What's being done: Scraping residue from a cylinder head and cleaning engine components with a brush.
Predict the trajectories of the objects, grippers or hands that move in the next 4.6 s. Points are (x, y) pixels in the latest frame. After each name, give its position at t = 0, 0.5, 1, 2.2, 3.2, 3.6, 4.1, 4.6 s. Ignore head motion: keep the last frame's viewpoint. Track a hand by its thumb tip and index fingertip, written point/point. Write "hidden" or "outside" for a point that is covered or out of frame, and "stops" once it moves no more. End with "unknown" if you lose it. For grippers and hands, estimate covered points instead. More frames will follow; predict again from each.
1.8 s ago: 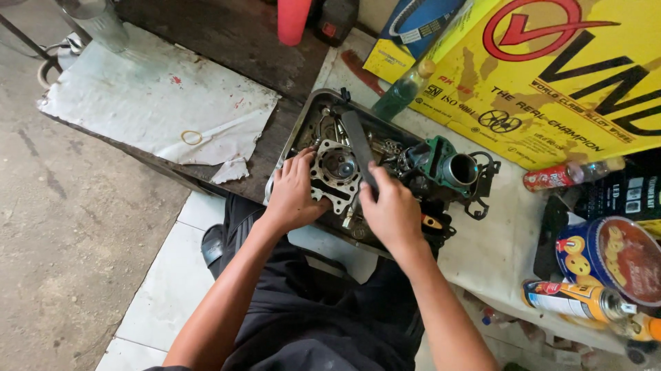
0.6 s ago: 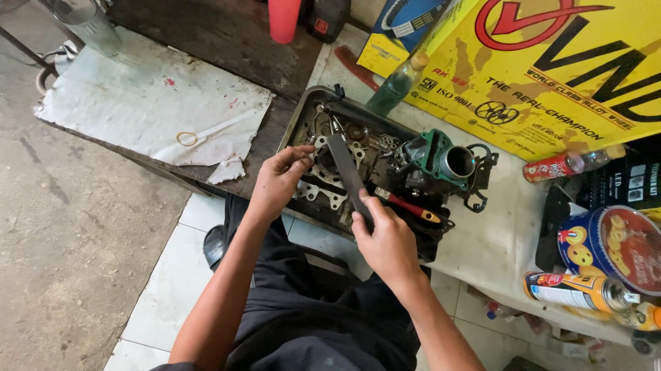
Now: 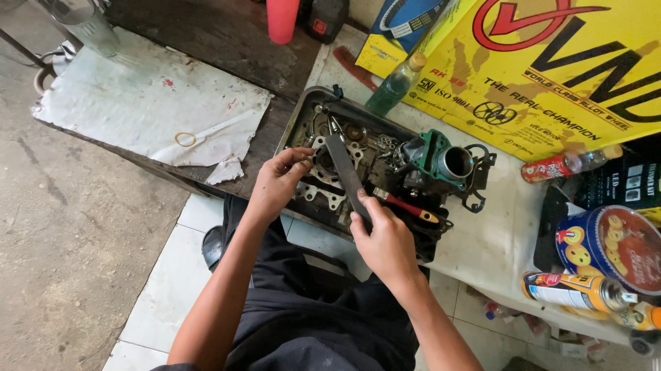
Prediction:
dark gray flat abrasive bar: (348, 177) (353, 171) (360, 171) (332, 140) (336, 139) (333, 139) (343, 139) (343, 148)
left hand: (306, 165)/(312, 164) (337, 208)/(293, 149) (326, 207)/(291, 149) (324, 203)/(291, 147) (324, 203)/(290, 146) (323, 206)/(290, 149) (325, 202)/(292, 148) (320, 220)/(293, 165)
right hand: (352, 216)/(356, 197) (357, 211)/(361, 193) (366, 211)/(369, 191) (330, 164)/(336, 150) (333, 168)/(341, 156) (331, 163)/(340, 150) (339, 165)/(346, 152) (338, 184)/(348, 164)

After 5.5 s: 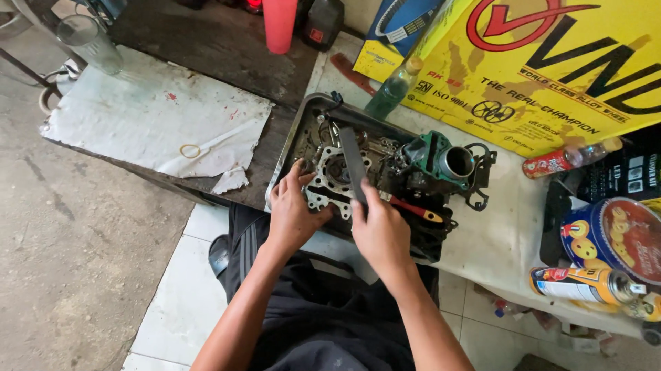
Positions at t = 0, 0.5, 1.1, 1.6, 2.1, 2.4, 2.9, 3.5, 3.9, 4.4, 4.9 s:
dark gray flat abrasive bar: (355, 169) (343, 161) (336, 146) (334, 149) (348, 179) (328, 148) (345, 160) (371, 167) (360, 167) (355, 170) (345, 177)
right hand: (352, 204)/(360, 183) (343, 202)/(349, 179) (333, 174)/(341, 161) (332, 176)/(340, 160) (373, 215)/(370, 197) (346, 173)/(347, 161) (365, 189)/(366, 178) (391, 202)/(391, 188) (376, 200)/(377, 187) (373, 206)/(373, 187) (372, 212)/(368, 197)

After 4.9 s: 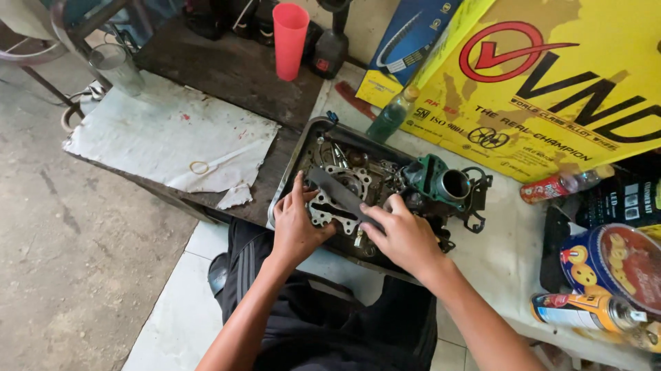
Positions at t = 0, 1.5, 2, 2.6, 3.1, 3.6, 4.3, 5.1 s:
dark gray flat abrasive bar: (342, 195) (359, 206) (342, 200) (325, 182) (330, 187) (334, 190) (346, 210) (340, 183)
left hand: (333, 229)/(298, 175) (333, 227)/(297, 188) (334, 224)/(299, 189) (335, 222)/(304, 195) (334, 221)/(300, 200) (336, 221)/(301, 199) stops
right hand: (368, 229)/(364, 215) (386, 239)/(382, 226) (368, 235)/(366, 220) (346, 212)/(343, 198) (351, 215)/(347, 202) (356, 221)/(353, 208) (373, 244)/(370, 232) (357, 218)/(356, 203)

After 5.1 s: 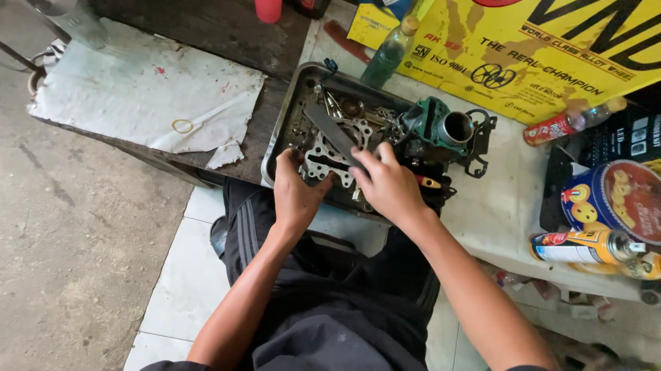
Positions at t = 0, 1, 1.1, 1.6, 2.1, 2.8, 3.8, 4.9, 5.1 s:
dark gray flat abrasive bar: (335, 135) (364, 130) (362, 131) (368, 130) (321, 142) (334, 156) (325, 137) (353, 153) (364, 129)
left hand: (333, 174)/(296, 152) (334, 157)/(286, 117) (341, 158)/(295, 103) (296, 126)/(283, 97) (336, 184)/(285, 136) (330, 182)/(275, 139) (334, 182)/(285, 142) (332, 182)/(280, 143) (331, 181)/(280, 144)
right hand: (355, 172)/(353, 156) (375, 168)/(379, 149) (373, 169)/(377, 150) (378, 169)/(383, 150) (344, 169)/(346, 158) (360, 185)/(360, 173) (346, 167)/(347, 155) (373, 189)/(375, 174) (375, 163)/(381, 152)

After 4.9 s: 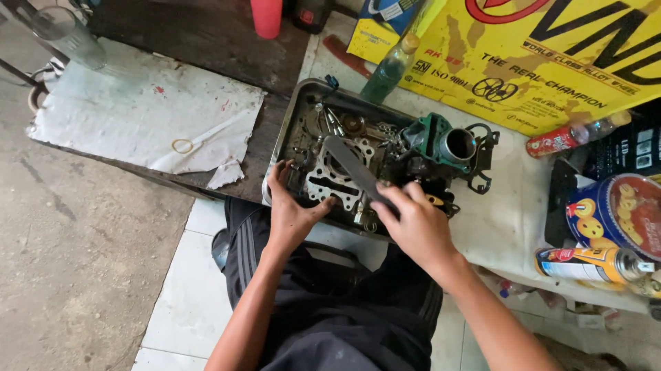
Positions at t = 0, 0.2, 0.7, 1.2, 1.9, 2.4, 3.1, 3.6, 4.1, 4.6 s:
dark gray flat abrasive bar: (356, 171) (368, 147) (342, 137) (335, 134) (341, 150) (330, 140) (337, 148) (338, 162) (347, 157) (367, 144)
right hand: (377, 207)/(379, 192) (379, 181)/(385, 169) (344, 165)/(352, 154) (336, 160)/(344, 152) (352, 190)/(358, 168) (347, 171)/(349, 159) (355, 184)/(358, 171) (358, 196)/(360, 187) (368, 191)/(371, 183) (383, 178)/(386, 168)

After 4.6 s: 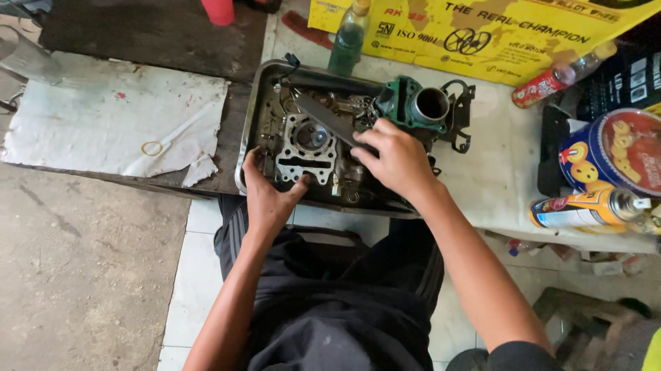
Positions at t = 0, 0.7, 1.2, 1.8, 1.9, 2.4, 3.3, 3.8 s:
dark gray flat abrasive bar: (334, 123) (355, 167) (374, 163) (395, 172) (390, 176) (394, 179) (403, 175) (403, 182)
left hand: (309, 178)/(256, 146) (306, 185)/(262, 142) (314, 191)/(306, 175) (347, 220)/(336, 188) (343, 218)/(334, 183) (351, 214)/(331, 183) (293, 186)/(310, 132) (303, 170)/(317, 141)
right hand: (356, 155)/(358, 145) (385, 200)/(383, 187) (396, 200)/(397, 185) (412, 218)/(419, 203) (408, 220)/(415, 205) (411, 224)/(416, 211) (425, 225)/(433, 210) (421, 229)/(429, 214)

